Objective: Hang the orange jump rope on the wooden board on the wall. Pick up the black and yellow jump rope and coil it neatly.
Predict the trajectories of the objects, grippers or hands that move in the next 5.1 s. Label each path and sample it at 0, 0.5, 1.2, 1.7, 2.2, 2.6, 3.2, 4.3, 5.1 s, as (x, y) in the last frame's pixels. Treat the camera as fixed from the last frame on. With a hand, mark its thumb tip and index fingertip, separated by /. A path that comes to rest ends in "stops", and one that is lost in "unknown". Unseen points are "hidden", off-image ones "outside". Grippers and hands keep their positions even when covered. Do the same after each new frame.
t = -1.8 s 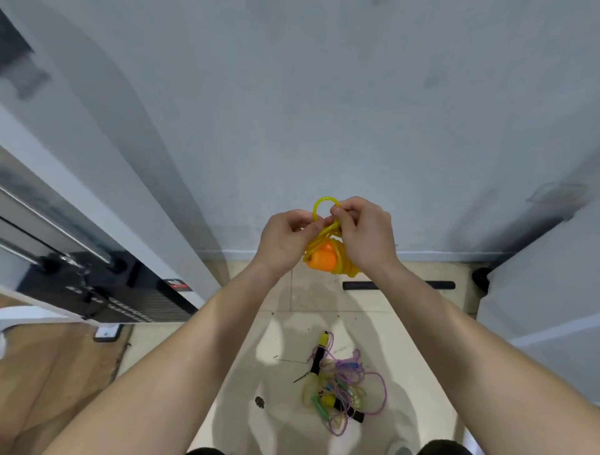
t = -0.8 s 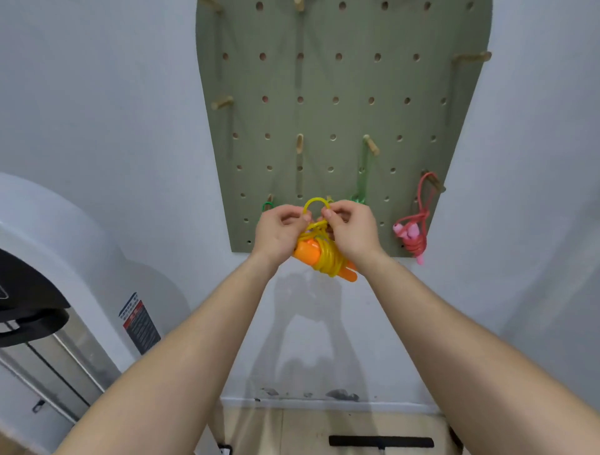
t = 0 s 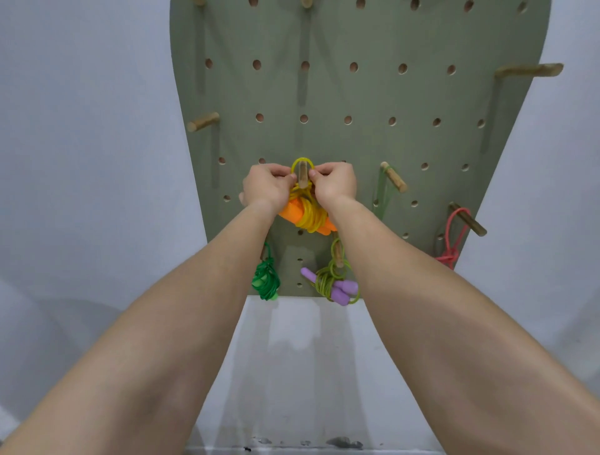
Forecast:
left hand: (297, 171)/(294, 175) (280, 209)/(264, 194) (285, 354)/(266, 322) outside/(280, 449) outside outside outside outside outside
right hand: (311, 172)/(305, 175) (329, 204)/(332, 197) (326, 355)/(338, 322) outside/(324, 446) outside outside outside outside outside

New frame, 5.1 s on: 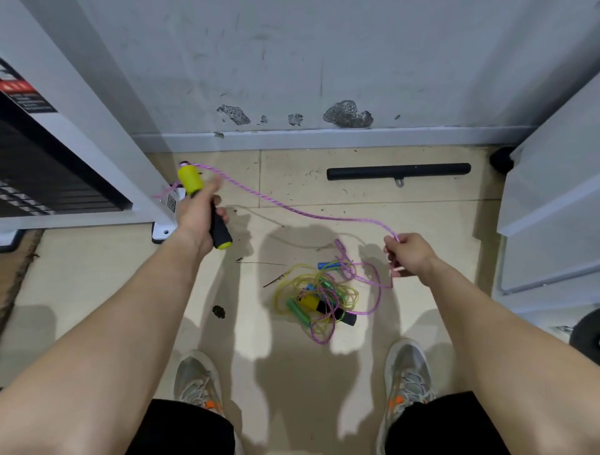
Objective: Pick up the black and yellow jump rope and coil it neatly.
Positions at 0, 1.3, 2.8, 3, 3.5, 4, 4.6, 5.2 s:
black and yellow jump rope with pink cord: (281, 225) (254, 205) (277, 191) (280, 216) (323, 206) (281, 102) (329, 214) (312, 185)
left hand: (221, 180)/(215, 193) (233, 140)/(228, 139) (265, 151)/(264, 153) (281, 188)/(279, 190) (341, 193)/(339, 197) (288, 17)/(285, 14) (333, 230)/(326, 223) (319, 136)/(317, 140)
right hand: (383, 238)/(386, 254) (330, 258)/(335, 262) (390, 273)/(387, 285) (382, 255)/(372, 269) (340, 122)/(339, 110) (326, 233)/(322, 246) (365, 63)/(349, 91) (375, 190)/(352, 209)

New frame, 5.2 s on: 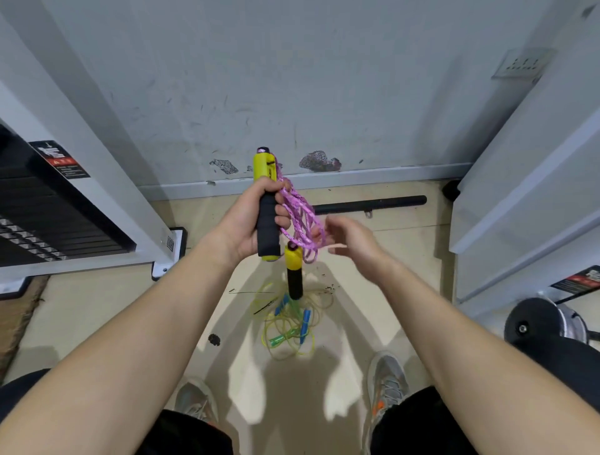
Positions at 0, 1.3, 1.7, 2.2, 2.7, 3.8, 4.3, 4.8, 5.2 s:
black and yellow jump rope with pink cord: (284, 220) (289, 257) (278, 269) (268, 268) (246, 296) (277, 308) (286, 318) (273, 307) (273, 282)
left hand: (285, 188)/(284, 191) (281, 225)/(274, 219) (286, 221)/(291, 228) (287, 234)/(294, 236) (267, 296)/(266, 286) (293, 278)/(302, 286) (292, 276)/(300, 293) (280, 244)/(284, 263) (248, 227)/(264, 239)
right hand: (330, 221)/(314, 235) (315, 212)/(312, 221) (289, 231)/(288, 221) (313, 201)/(290, 190) (291, 274)/(298, 281) (309, 279)/(315, 264) (312, 251)/(309, 257) (306, 232)/(303, 242) (282, 244)/(276, 253)

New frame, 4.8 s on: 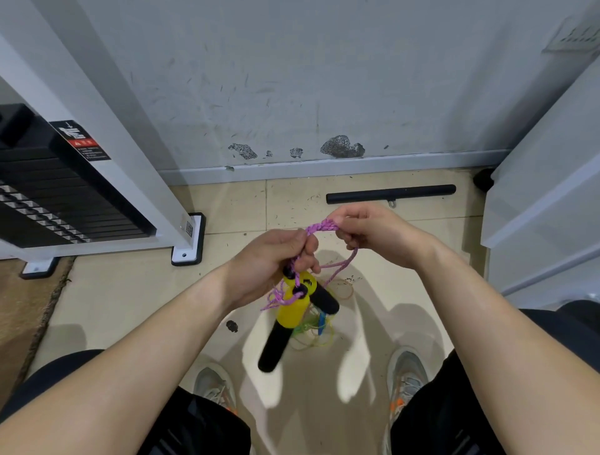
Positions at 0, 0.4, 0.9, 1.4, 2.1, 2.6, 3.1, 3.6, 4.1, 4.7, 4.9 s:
black and yellow jump rope with pink cord: (297, 300) (297, 274) (298, 257) (318, 234) (305, 234) (294, 211) (272, 285) (285, 258) (296, 267) (301, 265) (306, 266)
left hand: (306, 234)/(311, 254) (271, 214)/(288, 227) (290, 217)/(298, 214) (293, 223)/(295, 204) (273, 217)/(268, 205) (250, 201)/(249, 186) (274, 245)/(290, 234) (255, 213)/(258, 198) (262, 209)/(270, 203) (276, 223)/(265, 225) (315, 242)/(273, 222)
right hand: (333, 221)/(330, 232) (307, 233)/(300, 243) (294, 248)/(279, 245) (306, 246)/(294, 229) (296, 263)/(295, 256) (288, 283)/(275, 298) (332, 251)/(332, 269) (310, 264)/(308, 279) (346, 241)/(334, 250) (293, 265)/(312, 257) (295, 263)/(315, 256)

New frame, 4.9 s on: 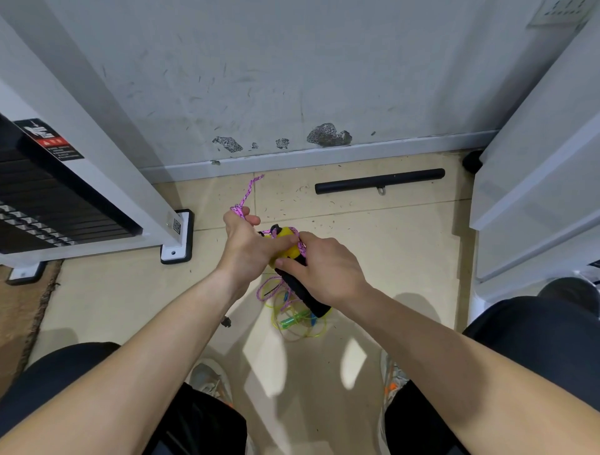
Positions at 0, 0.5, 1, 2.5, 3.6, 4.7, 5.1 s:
black and yellow jump rope with pink cord: (289, 258) (291, 255) (290, 253) (297, 209) (295, 263) (303, 234) (290, 273)
left hand: (296, 233)/(254, 215) (278, 223)/(260, 201) (279, 227)/(269, 211) (265, 204)/(271, 207) (287, 235)/(285, 221) (273, 210)/(286, 211) (280, 236)/(279, 226)
right hand: (277, 256)/(298, 247) (278, 250)/(292, 251) (283, 255)/(298, 251) (289, 228)/(281, 227) (310, 238)/(309, 255) (313, 250)/(310, 249) (312, 250)/(312, 264)

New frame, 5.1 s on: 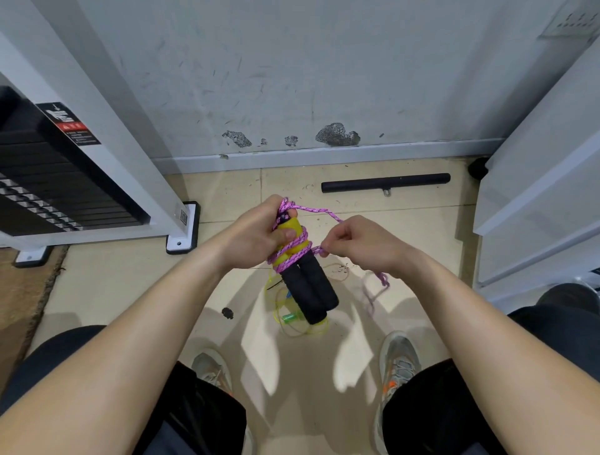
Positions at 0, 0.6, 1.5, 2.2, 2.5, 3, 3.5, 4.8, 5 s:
black and yellow jump rope with pink cord: (300, 265) (302, 201) (296, 243) (294, 213) (294, 208) (292, 209) (293, 210) (301, 291) (302, 310)
left hand: (293, 228)/(291, 218) (264, 182)/(257, 179) (285, 207)/(281, 196) (266, 184)/(259, 174) (265, 179)/(258, 171) (253, 179)/(253, 174) (257, 188)/(266, 190) (310, 240)/(322, 237) (311, 268)/(326, 252)
right hand: (323, 243)/(322, 256) (301, 226)/(301, 260) (320, 233)/(313, 242) (323, 225)/(324, 226) (324, 218)/(348, 242) (322, 219)/(329, 229) (338, 220)/(328, 217) (320, 275)/(321, 266) (324, 264)/(347, 260)

